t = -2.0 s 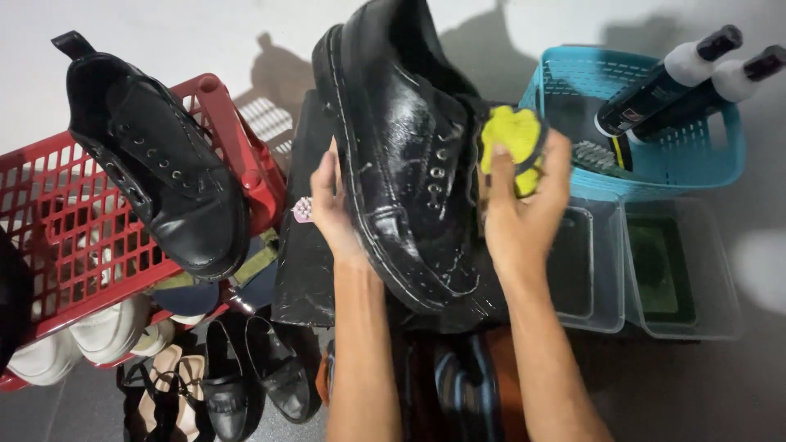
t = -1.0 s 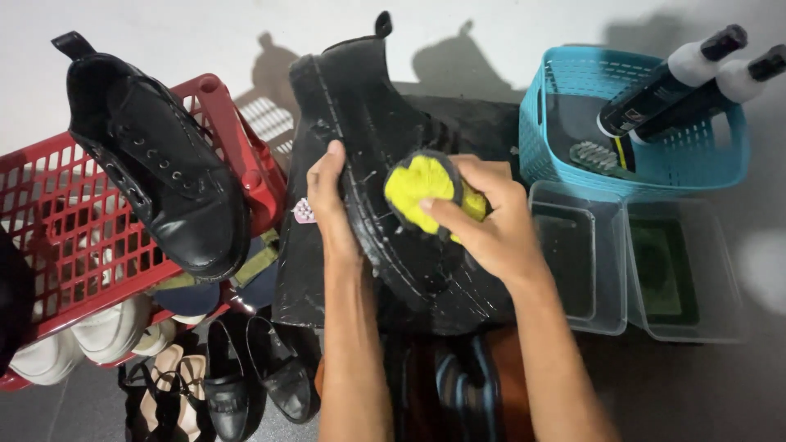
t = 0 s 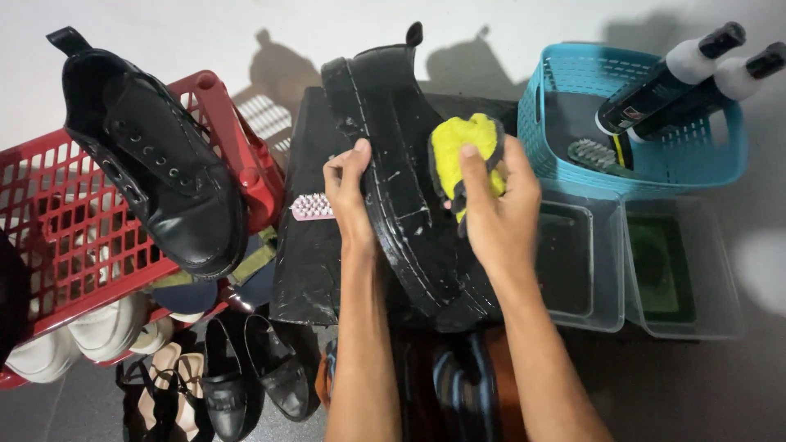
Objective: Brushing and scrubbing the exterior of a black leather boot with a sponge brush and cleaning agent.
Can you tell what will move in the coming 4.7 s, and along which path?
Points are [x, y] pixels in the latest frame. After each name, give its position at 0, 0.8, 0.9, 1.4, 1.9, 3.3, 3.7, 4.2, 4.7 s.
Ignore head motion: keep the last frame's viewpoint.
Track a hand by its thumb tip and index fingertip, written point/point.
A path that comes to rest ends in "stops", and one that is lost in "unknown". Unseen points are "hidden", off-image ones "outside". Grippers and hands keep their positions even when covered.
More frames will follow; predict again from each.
black leather lace-up shoe: [400, 174] [402, 174] [394, 177] [387, 176] [389, 175] [393, 177] [392, 177] [385, 177] [384, 176]
yellow and grey cleaning cloth: [467, 160] [428, 163] [426, 190] [439, 181] [441, 177] [458, 151] [443, 162] [418, 168] [433, 165]
left hand: [365, 142]/[360, 156] [377, 140]/[355, 147] [360, 143]/[344, 151] [358, 132]/[347, 147] [354, 136]/[343, 149] stops
right hand: [468, 150]/[471, 137] [455, 142]/[444, 107] [436, 164]/[412, 146] [460, 150]/[448, 129] [420, 200]/[443, 145] [493, 141]/[485, 138] [469, 153]/[473, 137] [387, 229]/[439, 137] [437, 199]/[450, 151]

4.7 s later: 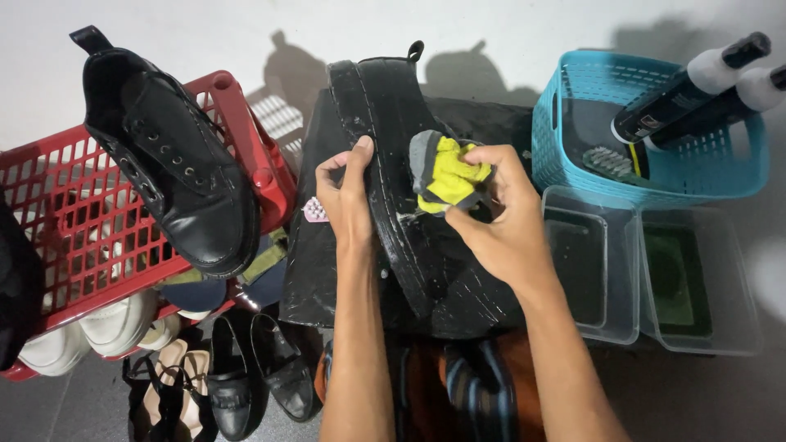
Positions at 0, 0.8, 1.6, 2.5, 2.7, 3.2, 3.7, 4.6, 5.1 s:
yellow and grey cleaning cloth: [448, 173] [440, 167] [441, 174] [439, 175] [440, 174] [438, 175] [423, 194] [429, 202] [439, 172]
right hand: [452, 207]/[467, 159] [435, 203]/[462, 162] [440, 203]/[449, 168] [434, 207]/[452, 176] [437, 202]/[453, 175] [441, 202]/[458, 179] [428, 212]/[438, 189] [433, 224]/[451, 203] [434, 201]/[454, 180]

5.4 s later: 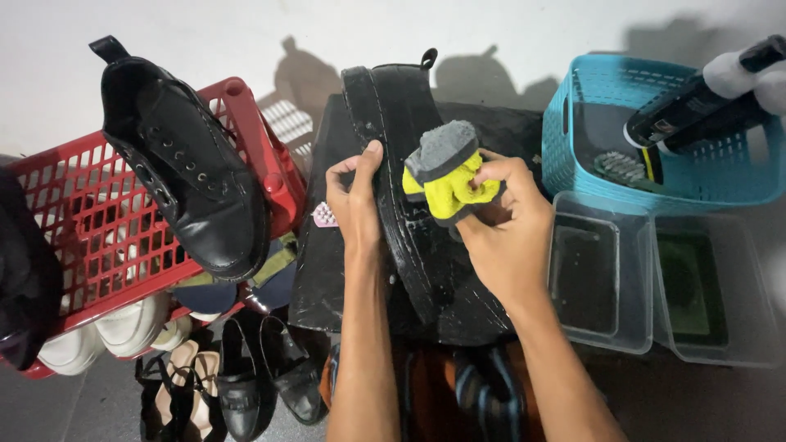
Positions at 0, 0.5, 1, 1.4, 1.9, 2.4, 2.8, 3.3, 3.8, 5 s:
yellow and grey cleaning cloth: [448, 172] [424, 177] [417, 213] [442, 184] [443, 184] [424, 201] [425, 201] [438, 196] [433, 187] [431, 192]
right hand: [439, 199]/[464, 177] [429, 199]/[446, 186] [429, 228]/[437, 214] [448, 207]/[458, 189] [444, 207]/[457, 188] [434, 220]/[445, 205] [429, 220]/[448, 209] [440, 215]/[457, 206] [430, 208]/[457, 207] [429, 212]/[451, 203]

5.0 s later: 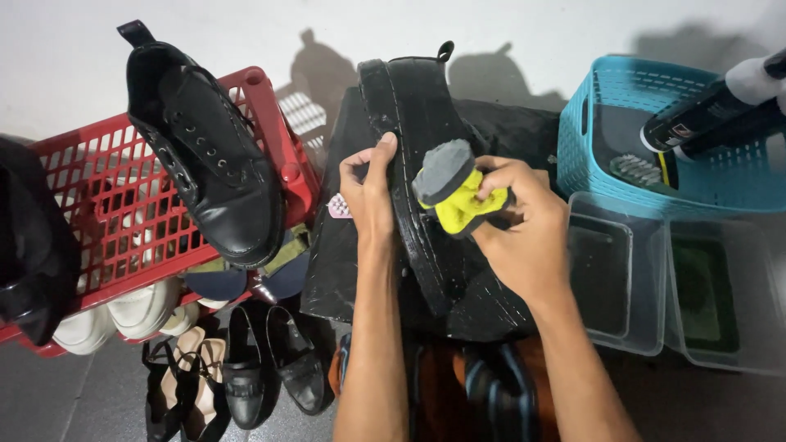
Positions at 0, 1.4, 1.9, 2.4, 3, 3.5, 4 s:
black leather lace-up shoe: [420, 180] [418, 182] [415, 181] [417, 183] [430, 183] [439, 186] [431, 187]
yellow and grey cleaning cloth: [458, 188] [463, 186] [447, 200] [457, 187] [449, 198] [490, 191] [468, 193]
left hand: [393, 138]/[377, 153] [391, 138]/[377, 155] [385, 137]/[375, 154] [388, 137]/[376, 157] [411, 149]/[385, 151] [423, 164]/[388, 136] [412, 162]/[387, 141]
right hand: [455, 207]/[478, 199] [461, 203]/[485, 198] [451, 216]/[471, 212] [458, 210]/[483, 199] [438, 232]/[483, 192] [469, 205]/[492, 146] [470, 218]/[469, 162]

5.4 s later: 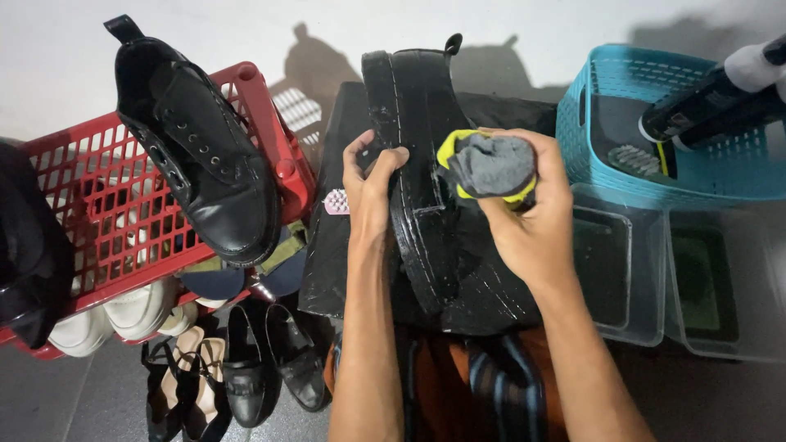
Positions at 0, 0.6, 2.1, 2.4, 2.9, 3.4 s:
black leather lace-up shoe: [425, 178] [409, 168] stops
yellow and grey cleaning cloth: [488, 168] [465, 249] [471, 186] [487, 168] [493, 155] [467, 167]
left hand: [399, 152]/[370, 135] [381, 145]/[359, 132] [378, 148]/[372, 142] stops
right hand: [471, 174]/[489, 138] [472, 258]/[449, 236] [454, 191]/[466, 152] [477, 180]/[520, 141] [501, 156]/[538, 137] [448, 191]/[488, 159]

